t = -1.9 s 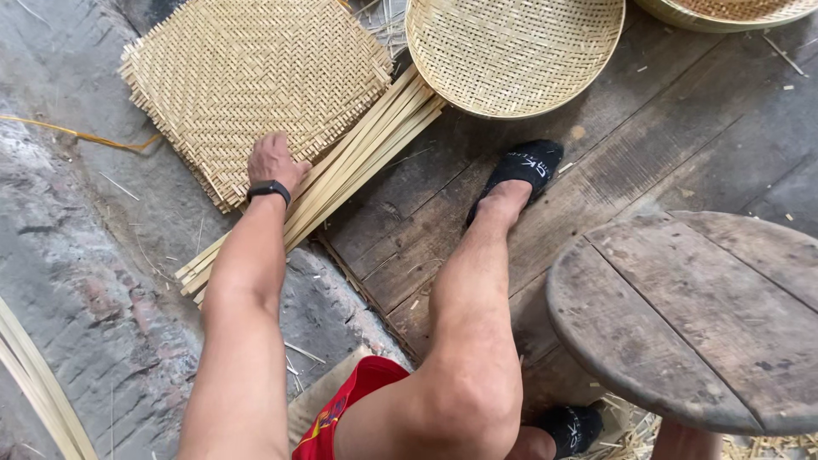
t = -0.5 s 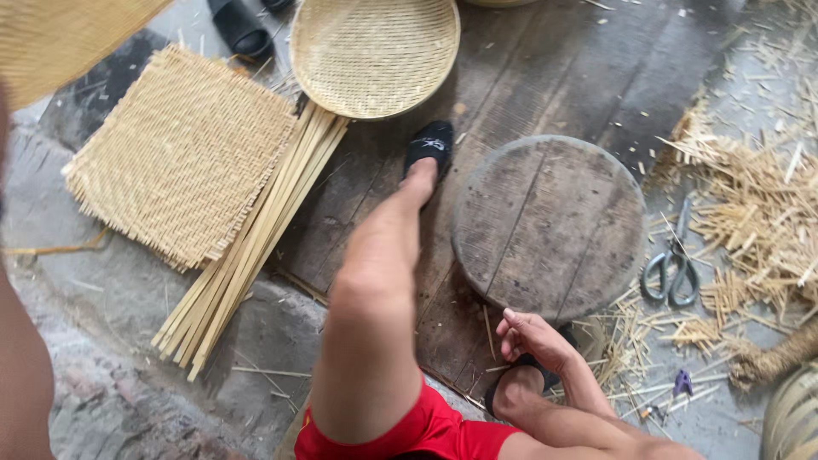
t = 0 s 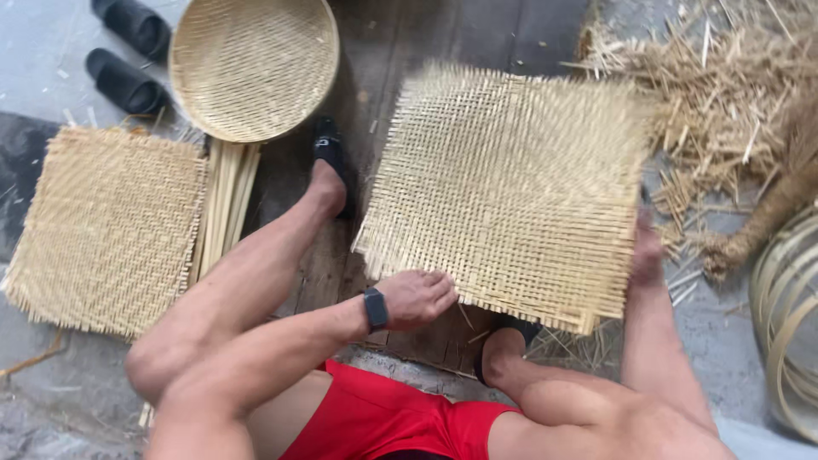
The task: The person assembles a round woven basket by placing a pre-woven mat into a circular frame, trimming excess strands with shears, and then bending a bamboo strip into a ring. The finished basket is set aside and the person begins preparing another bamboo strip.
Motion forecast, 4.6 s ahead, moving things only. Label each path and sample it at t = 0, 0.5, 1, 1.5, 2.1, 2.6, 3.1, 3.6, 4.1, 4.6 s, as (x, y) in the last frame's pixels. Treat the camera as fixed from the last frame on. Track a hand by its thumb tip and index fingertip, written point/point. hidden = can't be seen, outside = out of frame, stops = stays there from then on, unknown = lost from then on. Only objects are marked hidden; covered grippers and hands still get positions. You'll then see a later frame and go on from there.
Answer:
square woven bamboo mat: (509, 194) (485, 179) (494, 164) (491, 165) (481, 166) (482, 183) stops
bamboo hoop: hidden hidden hidden hidden outside outside outside (490, 105) (481, 143) (436, 137)
left hand: (435, 303)/(455, 284) (394, 178)/(383, 175) (400, 185)/(388, 182) (395, 201)/(392, 198) (362, 183)/(340, 160) (325, 165)/(289, 137) (404, 111)/(410, 109) (323, 114)/(351, 117) (327, 125)/(349, 143) (412, 162)/(427, 127)
right hand: (595, 222)/(575, 221) (567, 232)/(569, 227) (471, 238)/(480, 199) (475, 244)/(484, 206) (673, 241)/(695, 232) (767, 349)/(773, 348) (762, 302)/(752, 292) (698, 121)/(714, 88) (660, 136)/(649, 117) (609, 137)/(614, 113)

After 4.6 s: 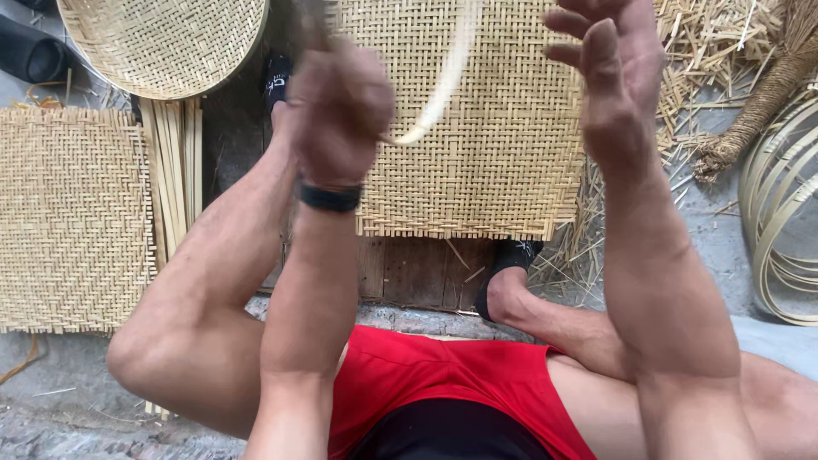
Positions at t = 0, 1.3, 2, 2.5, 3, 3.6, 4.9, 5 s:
bamboo hoop: (390, 32) (465, 106) (462, 106) (459, 113) (461, 114) (459, 113) stops
left hand: (374, 93)/(385, 45) (347, 128)/(337, 129) (352, 123)/(344, 116) (355, 124)/(348, 118) (353, 130)/(330, 106) (426, 221)/(438, 170) (337, 112)/(334, 125) (338, 111)/(338, 125)
right hand: (603, 31)/outside (569, 116)/(572, 108) (565, 115)/(571, 109) (566, 114)/(571, 107) (543, 134)/(563, 106) (465, 231)/(443, 175) (562, 119)/(567, 113) (563, 122)/(563, 118)

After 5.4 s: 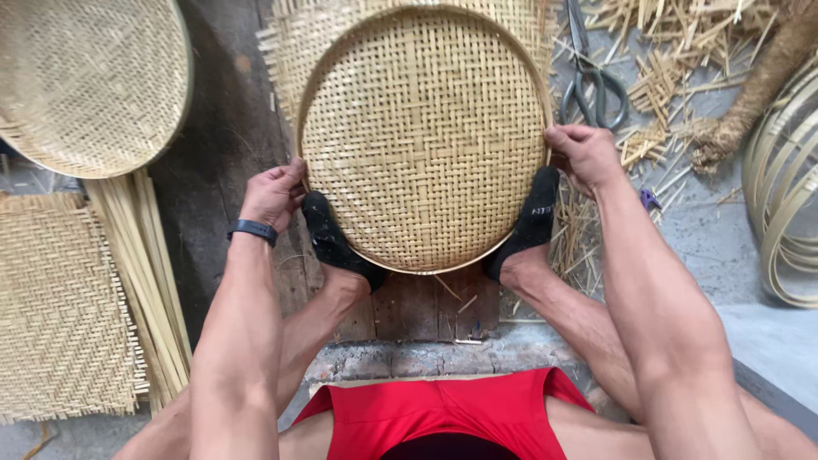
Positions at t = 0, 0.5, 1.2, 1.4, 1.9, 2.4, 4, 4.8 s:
square woven bamboo mat: (423, 141) (423, 141) (432, 151) (437, 152) (421, 155) (422, 144) (422, 144) (487, 65)
bamboo hoop: (423, 139) (435, 144) (432, 153) (437, 154) (424, 157) (422, 146) (422, 146) (484, 40)
left hand: (300, 157)/(306, 167) (416, 14)/outside (405, 7)/(394, 30) (402, 8)/(396, 32) (319, 45)/(318, 73) (303, 72)/(293, 72) (354, 211)/(353, 208) (229, 113)/(277, 112)
right hand: (546, 130)/(543, 128) (431, 23)/outside (519, 39)/(511, 76) (516, 35)/(503, 59) (398, 19)/(401, 25) (513, 98)/(508, 94) (655, 70)/(657, 83) (740, 48)/(658, 8)

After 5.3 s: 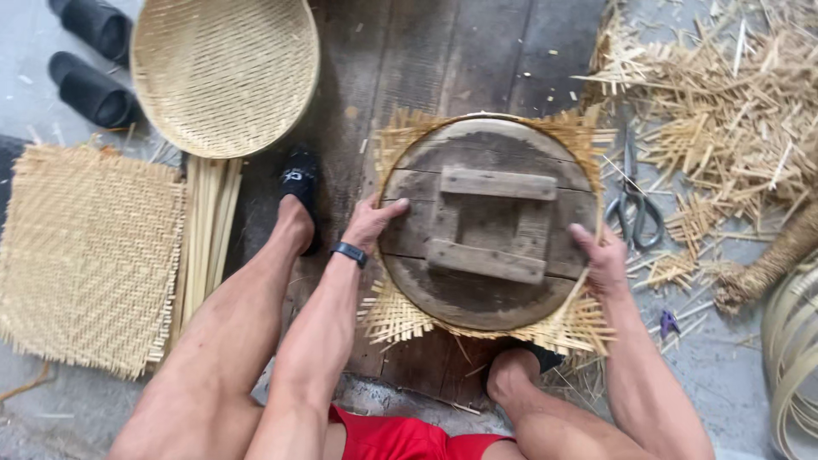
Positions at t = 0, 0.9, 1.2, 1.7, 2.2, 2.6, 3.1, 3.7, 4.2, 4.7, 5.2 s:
square woven bamboo mat: (489, 230) (467, 226) (465, 227) (458, 228) (466, 224) (465, 223) (455, 227) (457, 226) (453, 225) (464, 226) (463, 221)
bamboo hoop: (489, 225) (471, 223) (467, 227) (458, 226) (466, 222) (464, 222) (456, 224) (459, 224) (456, 223) (464, 226) (464, 221)
round wooden mold board: (489, 222) (471, 220) (467, 225) (460, 224) (468, 222) (465, 222) (458, 224) (461, 225) stops
metal shears: (631, 195) (631, 195) (626, 196) (601, 265) (590, 243) (586, 215) (587, 249) (561, 198) (626, 223) (579, 230) (583, 234)
left hand: (410, 201)/(404, 190) (496, 97)/(490, 96) (502, 123)/(488, 126) (497, 118)/(480, 127) (441, 239)/(411, 203) (430, 242)/(407, 201) (419, 230)/(414, 183) (422, 223)/(410, 178) (441, 245)/(376, 218) (433, 237)/(402, 191) (427, 231)/(418, 173)
right hand: (578, 229)/(576, 219) (614, 239)/(630, 238) (604, 236)/(637, 222) (581, 286)/(614, 285) (597, 266)/(615, 264) (599, 233)/(616, 234) (592, 256)/(604, 259) (575, 224)/(596, 225) (601, 217)/(607, 232) (593, 252)/(600, 253) (594, 245)/(604, 255)

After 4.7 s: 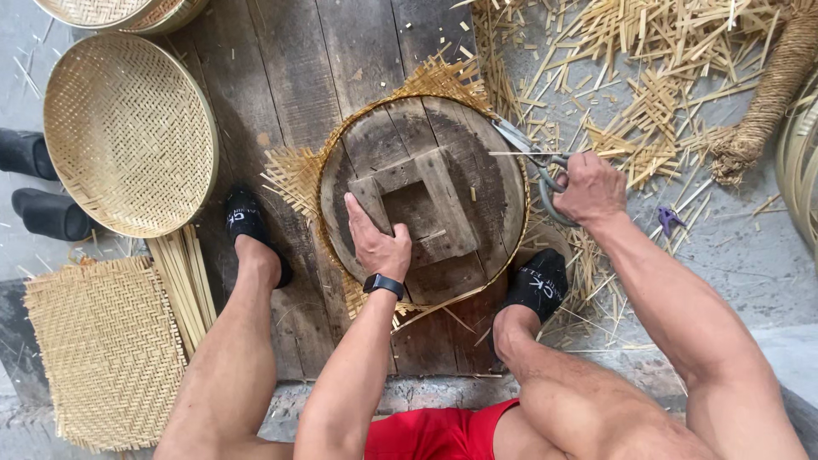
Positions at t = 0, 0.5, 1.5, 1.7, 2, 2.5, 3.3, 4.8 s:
metal shears: (537, 160) (542, 163) (531, 129) (500, 108) (549, 160) (538, 151) (513, 122) (544, 185)
left hand: (395, 225)/(343, 194) (386, 221)/(348, 171) (386, 213)/(359, 158) (386, 214)/(359, 158) (390, 196)/(360, 146) (401, 228)/(339, 221) (394, 227)/(341, 195) (389, 220)/(347, 170)
right hand: (565, 174)/(575, 172) (563, 167)/(578, 173) (537, 137)/(571, 131) (506, 126)/(545, 105) (547, 166)/(567, 157) (532, 150)/(559, 146) (533, 127)/(555, 121) (547, 205)/(577, 196)

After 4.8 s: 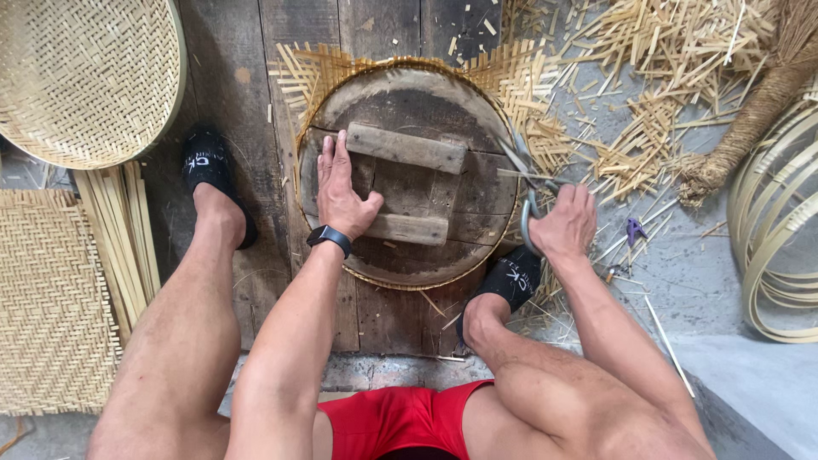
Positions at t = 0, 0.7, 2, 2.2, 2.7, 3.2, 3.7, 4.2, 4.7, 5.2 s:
square woven bamboo mat: (409, 174) (408, 175) (407, 181) (407, 183) (408, 184) (408, 183) (407, 184) (409, 186) (408, 187) (404, 192)
bamboo hoop: (409, 174) (408, 175) (407, 184) (407, 184) (408, 185) (408, 184) (407, 185) (409, 187) (408, 187) (404, 192)
round wooden mold board: (409, 178) (408, 178) (407, 184) (407, 185) (408, 185) (408, 186) (407, 186) (408, 189) (408, 188) (404, 194)
metal shears: (529, 181) (517, 119) (508, 113) (528, 136) (521, 137) (515, 126) (503, 107) (525, 142) (511, 120) (544, 151)
left hand: (373, 193)/(337, 131) (375, 197)/(340, 132) (391, 210)/(318, 195) (384, 212)/(317, 178) (385, 210)/(317, 178) (385, 210)/(318, 178) (385, 210)/(319, 177) (376, 207)/(337, 145) (378, 209)/(339, 147) (368, 202)/(361, 132)
right hand: (529, 202)/(557, 198) (520, 134)/(556, 116) (545, 123)/(554, 124) (545, 150)/(565, 142) (535, 166)/(567, 141) (522, 151)/(561, 130) (526, 117)/(543, 108) (531, 147)/(558, 141) (518, 127)/(549, 115) (550, 168)/(571, 167)

